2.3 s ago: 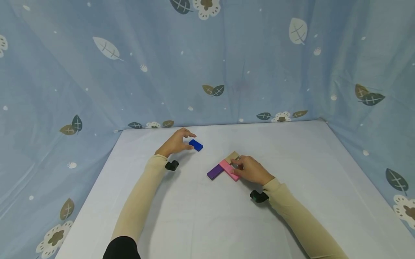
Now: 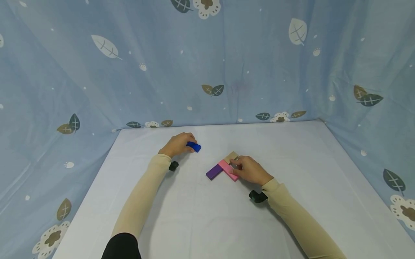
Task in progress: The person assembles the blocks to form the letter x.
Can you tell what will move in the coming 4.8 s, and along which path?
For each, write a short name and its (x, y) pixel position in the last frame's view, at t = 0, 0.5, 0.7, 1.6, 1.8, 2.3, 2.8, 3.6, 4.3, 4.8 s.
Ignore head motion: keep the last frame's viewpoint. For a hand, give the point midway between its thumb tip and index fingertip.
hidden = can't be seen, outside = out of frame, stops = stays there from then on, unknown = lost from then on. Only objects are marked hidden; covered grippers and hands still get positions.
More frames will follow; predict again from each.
blue rectangular block: (194, 146) (194, 146) (194, 146) (196, 147) (196, 147) (198, 147) (200, 148) (203, 149) (207, 151) (209, 153)
left hand: (194, 149) (194, 149) (194, 149) (196, 149) (196, 149) (198, 150) (200, 150) (203, 152) (206, 154) (208, 155)

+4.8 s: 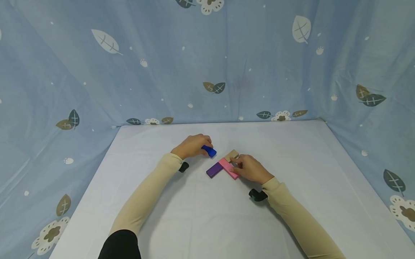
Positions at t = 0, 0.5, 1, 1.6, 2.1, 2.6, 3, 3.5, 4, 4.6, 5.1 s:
left hand: (209, 154) (211, 155) (212, 156) (213, 157) (214, 158) stops

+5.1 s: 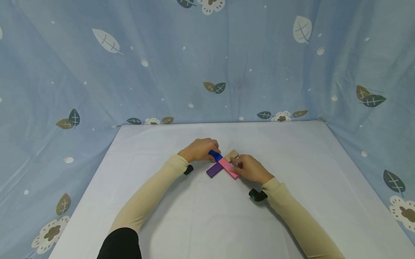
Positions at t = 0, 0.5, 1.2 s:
left hand: (216, 159) (215, 157) (208, 148)

